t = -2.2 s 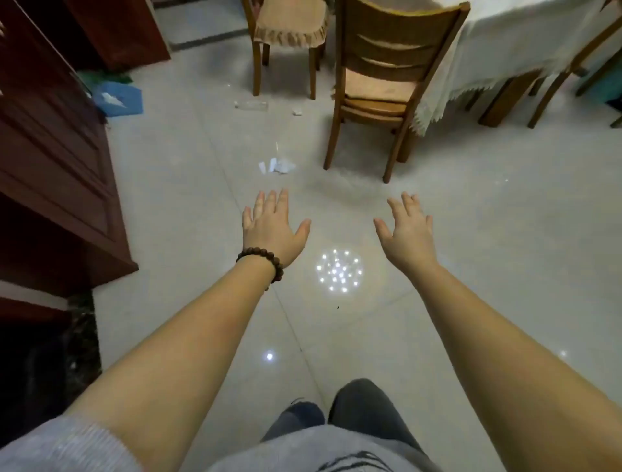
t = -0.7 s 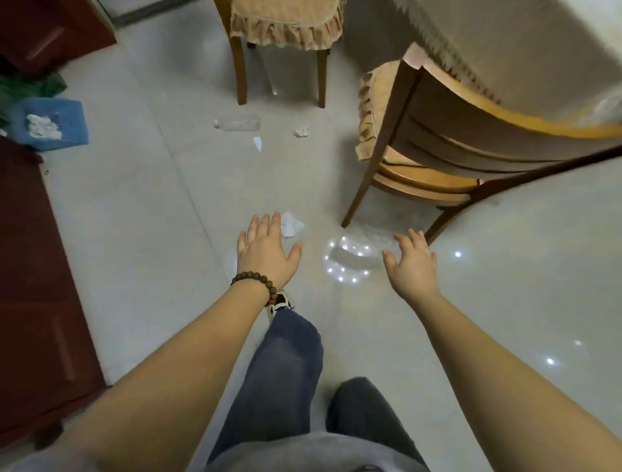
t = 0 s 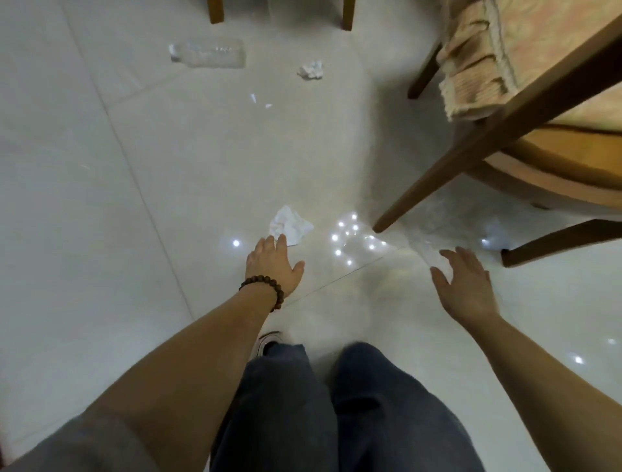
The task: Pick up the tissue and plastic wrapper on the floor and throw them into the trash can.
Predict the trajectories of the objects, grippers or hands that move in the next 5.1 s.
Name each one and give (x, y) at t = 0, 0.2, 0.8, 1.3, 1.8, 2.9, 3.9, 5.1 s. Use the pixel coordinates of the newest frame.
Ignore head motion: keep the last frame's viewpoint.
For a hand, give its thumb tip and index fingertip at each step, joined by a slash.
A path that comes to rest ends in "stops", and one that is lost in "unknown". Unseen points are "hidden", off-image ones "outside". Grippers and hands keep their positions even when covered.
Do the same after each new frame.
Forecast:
white tissue: (290, 225) (290, 225) (320, 222) (338, 212) (340, 221) hidden hidden outside
clear plastic wrapper: (434, 229) (434, 229) (434, 229) (434, 229) (427, 238) hidden hidden outside
left hand: (301, 259)/(280, 232) (305, 246)/(287, 220) (315, 222)/(316, 216) (333, 213)/(334, 214) (333, 222)/(337, 223) unknown
right hand: (434, 268)/(442, 252) (423, 254)/(431, 243) (429, 233)/(448, 212) (408, 237)/(428, 217) (431, 243)/(433, 234) unknown

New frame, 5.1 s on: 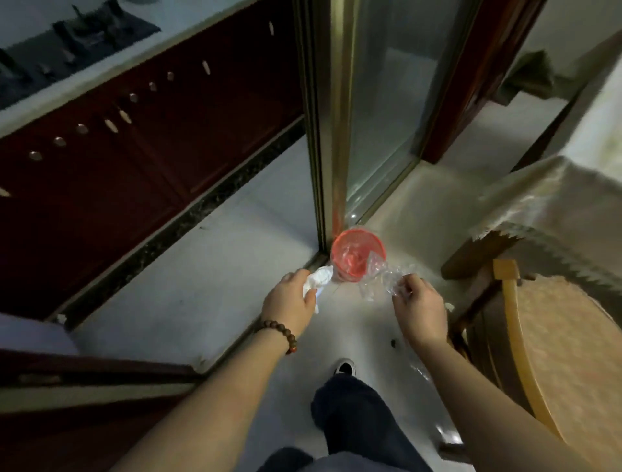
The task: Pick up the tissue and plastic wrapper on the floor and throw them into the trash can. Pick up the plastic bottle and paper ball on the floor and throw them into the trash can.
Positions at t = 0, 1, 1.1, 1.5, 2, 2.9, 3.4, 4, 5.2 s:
white tissue: (318, 280) (358, 248) (356, 255) (347, 255) (347, 255) hidden hidden hidden hidden
clear plastic wrapper: (385, 276) (384, 248) (383, 247) (357, 240) (349, 254) (353, 253) (353, 253) (353, 253) hidden
left hand: (311, 286)/(308, 279) (357, 251)/(356, 244) (357, 250)/(355, 243) (343, 237)/(343, 231) (339, 243)/(339, 232) (347, 234)/(345, 220) (374, 194)/(374, 174) (412, 326)/(433, 308) outside
right hand: (399, 294)/(400, 287) (388, 257)/(388, 256) (386, 256)/(385, 254) (366, 245)/(362, 244) (347, 267)/(357, 258) (370, 236)/(381, 230) (400, 212)/(418, 208) (434, 372)/(456, 384) unknown

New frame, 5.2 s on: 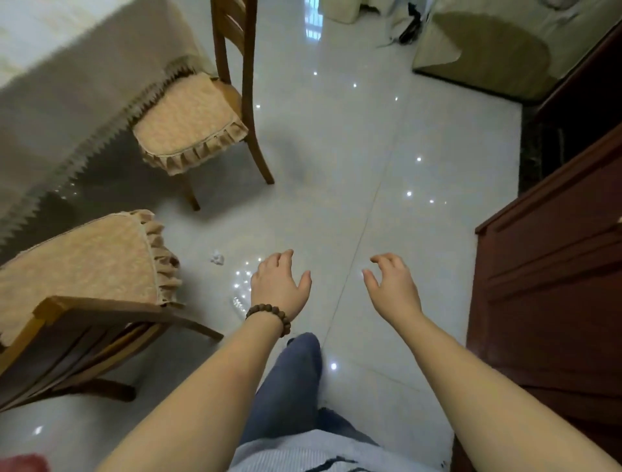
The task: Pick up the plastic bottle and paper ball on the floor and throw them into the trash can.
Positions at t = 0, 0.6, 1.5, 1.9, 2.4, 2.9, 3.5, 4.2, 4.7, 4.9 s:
clear plastic bottle: (239, 306) (239, 306) (239, 306) (239, 306) (239, 306) (235, 298) (239, 296) (268, 268) (314, 347) (291, 400)
crumpled paper ball: (218, 258) (218, 258) (218, 258) (218, 258) (218, 258) (218, 258) (222, 259) (239, 228) (249, 285) (225, 314)
left hand: (305, 268)/(290, 248) (253, 176)/(234, 177) (230, 210)/(218, 229) (248, 263)/(240, 278) (249, 297)/(232, 316) (244, 290)/(240, 305) (247, 287)/(243, 305) (276, 249)/(285, 285) (317, 320)/(334, 365) (297, 364)/(315, 416)
right hand: (367, 268)/(372, 260) (293, 156)/(294, 152) (222, 165)/(216, 169) (232, 212)/(228, 214) (228, 245)/(223, 245) (222, 258)/(208, 255) (223, 260)/(216, 260) (247, 227)/(232, 230) (262, 282)/(243, 284) (238, 314)/(215, 315)

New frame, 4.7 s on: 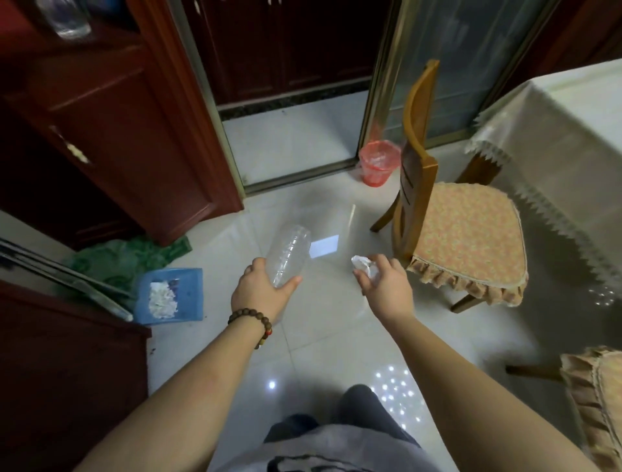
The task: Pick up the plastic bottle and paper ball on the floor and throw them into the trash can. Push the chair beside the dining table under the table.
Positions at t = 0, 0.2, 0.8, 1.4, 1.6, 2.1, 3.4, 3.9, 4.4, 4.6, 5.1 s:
clear plastic bottle: (288, 256) (277, 218) (301, 96) (348, 72) (358, 69) (381, 114) (389, 155) stops
crumpled paper ball: (364, 266) (358, 239) (351, 147) (378, 120) (379, 117) (398, 146) (371, 164) stops
left hand: (299, 273)/(269, 263) (290, 239)/(261, 231) (307, 114)/(288, 110) (350, 78)/(337, 78) (359, 68)/(348, 73) (382, 109)/(373, 108) (377, 121)/(375, 117) (395, 62)/(394, 58) (401, 43)/(406, 38) (415, 39)/(427, 35) (437, 45)/(460, 40)
right hand: (357, 269)/(367, 261) (349, 237)/(361, 230) (343, 129)/(352, 130) (371, 93)/(380, 97) (374, 85)/(381, 89) (397, 112)/(403, 118) (385, 129)/(402, 130) (403, 70)/(421, 73) (407, 41)/(428, 43) (421, 21)/(446, 19) (438, 54)/(468, 56)

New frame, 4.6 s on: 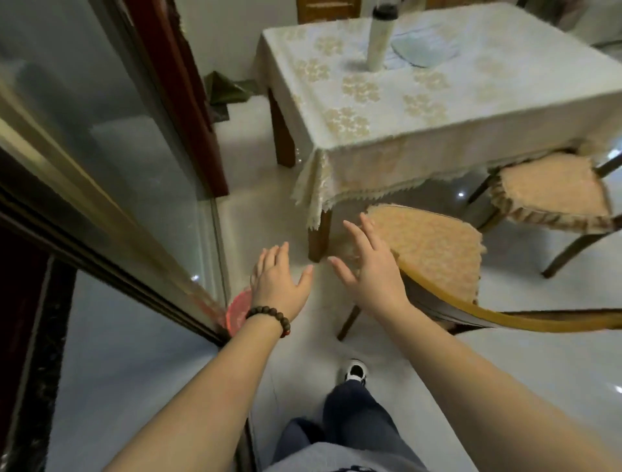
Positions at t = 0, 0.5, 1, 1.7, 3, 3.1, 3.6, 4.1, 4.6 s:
wooden chair with cushion: (428, 272) (428, 272) (428, 272) (437, 283) (450, 233) (446, 229) (417, 201) (405, 188) (393, 179)
left hand: (309, 263)/(283, 239) (481, 259)/(451, 222) (560, 313)/(503, 273) (453, 305)/(440, 279) (504, 239)/(488, 236) (500, 226)/(482, 224) (444, 179)/(437, 177) (426, 150)/(415, 148) (410, 140)/(400, 135)
right hand: (331, 254)/(346, 218) (576, 275)/(607, 241) outside (547, 331)/(538, 314) (575, 221)/(581, 216) (563, 214)/(568, 207) (507, 171)/(508, 161) (480, 144)/(481, 137) (463, 130)/(461, 125)

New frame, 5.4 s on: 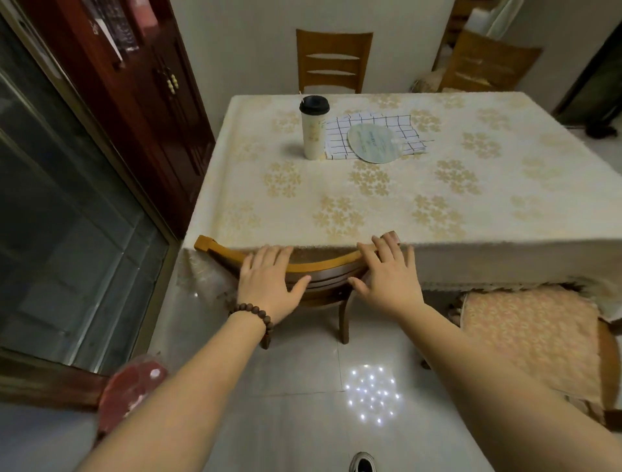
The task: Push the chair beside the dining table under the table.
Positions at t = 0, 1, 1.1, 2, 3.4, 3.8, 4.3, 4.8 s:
wooden chair with cushion: (539, 346) (539, 346) (539, 346) (539, 346) (535, 335) (534, 336) (507, 342) (482, 339)
left hand: (308, 271)/(290, 241) outside outside outside outside outside outside outside
right hand: (349, 272)/(359, 237) outside outside outside outside outside outside outside

